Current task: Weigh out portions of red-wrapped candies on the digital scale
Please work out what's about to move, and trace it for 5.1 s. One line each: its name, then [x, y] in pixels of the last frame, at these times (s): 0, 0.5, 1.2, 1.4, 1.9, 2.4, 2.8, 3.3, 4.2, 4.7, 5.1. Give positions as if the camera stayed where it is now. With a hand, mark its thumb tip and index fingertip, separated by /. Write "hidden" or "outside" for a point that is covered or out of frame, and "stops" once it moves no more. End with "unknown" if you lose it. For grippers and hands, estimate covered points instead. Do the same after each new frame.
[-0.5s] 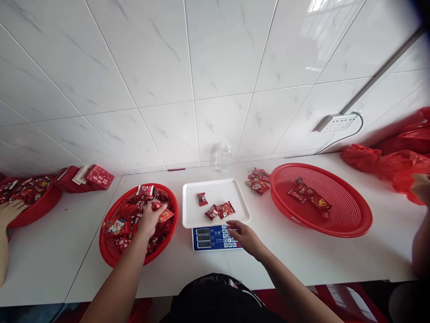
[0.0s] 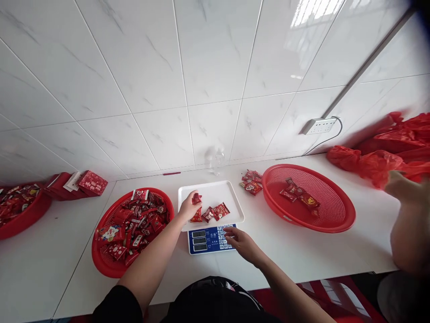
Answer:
bright red and gold candy packet: hidden hidden [210, 247] [213, 217] [220, 208] stops
red candy packet with white emblem: hidden hidden hidden hidden hidden hidden [154, 230] [210, 257] [208, 250] [208, 253] [198, 242]
left hand: [201, 202]/[197, 192] [200, 203]/[202, 197] [218, 256]/[209, 222] [191, 230]/[190, 220] [158, 244]/[158, 239] [154, 243]/[156, 240] [155, 223]/[155, 223] [212, 245]/[209, 244] [207, 236]/[208, 246] [210, 246]/[212, 249] [202, 238]/[202, 237]
right hand: [225, 236]/[222, 231] [225, 235]/[221, 230] [209, 247]/[211, 249] [218, 222]/[217, 220] [216, 248]/[215, 245] [218, 248]/[216, 245] [216, 249]/[215, 246] [209, 254]/[211, 264] [209, 247]/[213, 262] [211, 249]/[214, 263] [220, 219]/[215, 211]

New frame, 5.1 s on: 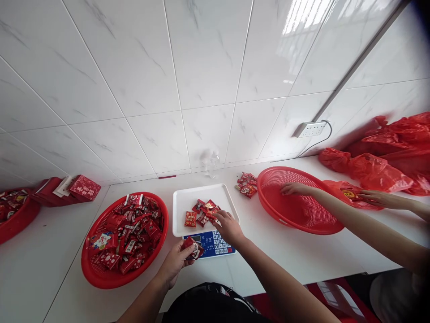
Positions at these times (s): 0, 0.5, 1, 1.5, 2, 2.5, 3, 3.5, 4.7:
red and gold square candy packet: [190, 219] [190, 219] [203, 216] stops
red candy packet with white emblem: [192, 249] [187, 250] [187, 252] [204, 262] [208, 265] [209, 274] [210, 278] [201, 247] [178, 243]
left hand: [196, 244]/[197, 243] [190, 244]/[192, 243] [190, 246]/[191, 245] [208, 269]/[206, 261] [208, 259]/[207, 271] [210, 265]/[212, 281] [217, 275]/[214, 276] [203, 246]/[201, 248] [181, 242]/[181, 244]
right hand: [215, 223]/[210, 216] [194, 217]/[192, 207] [206, 219]/[203, 208] [203, 264]/[206, 269] [211, 254]/[208, 274] [210, 261]/[207, 284] [212, 264]/[210, 286] [237, 237]/[235, 246] [198, 217]/[200, 204]

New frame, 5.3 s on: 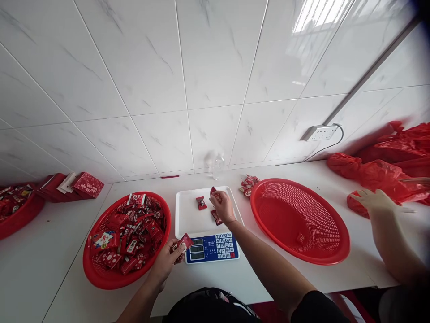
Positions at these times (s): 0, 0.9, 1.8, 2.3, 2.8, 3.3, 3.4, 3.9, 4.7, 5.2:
red candy packet with white emblem: [183, 245] [179, 244] [180, 247] [202, 258] [217, 214] stops
left hand: [185, 244]/[185, 246] [182, 244]/[182, 245] [182, 247]/[183, 250] [208, 262]/[206, 258] [154, 245]/[150, 239] [152, 253]/[147, 246] [151, 252]/[149, 246] [154, 258]/[154, 246] [149, 260]/[151, 256] [154, 256]/[159, 247]
right hand: [213, 197]/[213, 195] [205, 213]/[208, 200] [253, 204]/[256, 205] [214, 259]/[208, 247] [219, 240]/[216, 231] [214, 255]/[210, 248] [215, 257]/[210, 250] [216, 259]/[212, 251] stops

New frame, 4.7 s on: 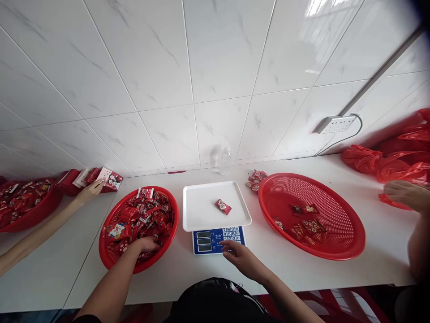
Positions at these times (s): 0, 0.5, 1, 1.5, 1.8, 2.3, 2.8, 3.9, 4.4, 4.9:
small red wrapped candy: hidden hidden hidden [209, 205] [214, 197] stops
red candy packet with white print: hidden hidden hidden hidden [206, 228] [209, 221] [210, 212] stops
red candy packet with white logo: hidden hidden hidden hidden hidden hidden hidden hidden [186, 208] [201, 200]
left hand: [159, 249]/[161, 246] [163, 246]/[167, 238] [160, 220]/[162, 217] [201, 215]/[201, 204] [212, 218]/[210, 220] [212, 210]/[210, 211] [160, 224]/[158, 222] unknown
right hand: [223, 251]/[219, 244] [224, 252]/[219, 245] [223, 253]/[219, 245] [222, 254]/[217, 245] [219, 246]/[216, 238] [221, 223]/[223, 211] [228, 251]/[224, 246] [222, 253]/[219, 246] [221, 254]/[217, 248] [225, 257]/[220, 251]

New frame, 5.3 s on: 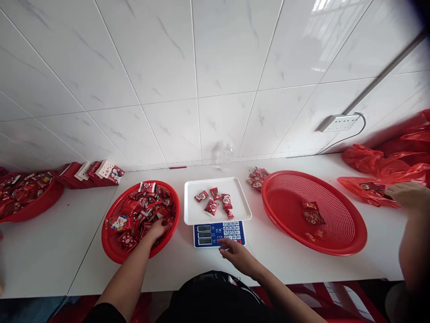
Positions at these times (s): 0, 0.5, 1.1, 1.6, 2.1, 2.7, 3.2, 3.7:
plain red candy packet: hidden hidden [195, 215] [207, 217] [210, 215] [220, 242] [202, 248] [192, 250]
left hand: [172, 223]/[169, 224] [169, 227]/[169, 223] [197, 205]/[196, 198] [211, 207]/[209, 194] [214, 205]/[211, 198] [223, 236]/[221, 235] [202, 233]/[202, 238] [194, 235]/[192, 240]
right hand: [220, 250]/[216, 243] [222, 250]/[218, 244] [222, 248]/[217, 241] [232, 221]/[228, 213] [228, 210]/[225, 199] [225, 234]/[224, 233] [243, 211]/[244, 201] [207, 207]/[209, 195]

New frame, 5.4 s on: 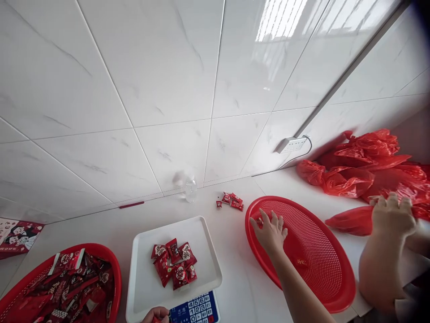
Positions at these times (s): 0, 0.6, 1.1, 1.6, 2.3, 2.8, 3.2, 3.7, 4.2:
bunch of small red candies: [230, 201] [222, 207] [229, 242] [212, 299] [279, 260] [269, 259] stops
right hand: [251, 215]/[256, 209] [213, 204]/[217, 199] [222, 241]/[222, 238] [203, 314]/[203, 299] [288, 262]/[281, 254] [183, 278]/[177, 259] outside outside outside

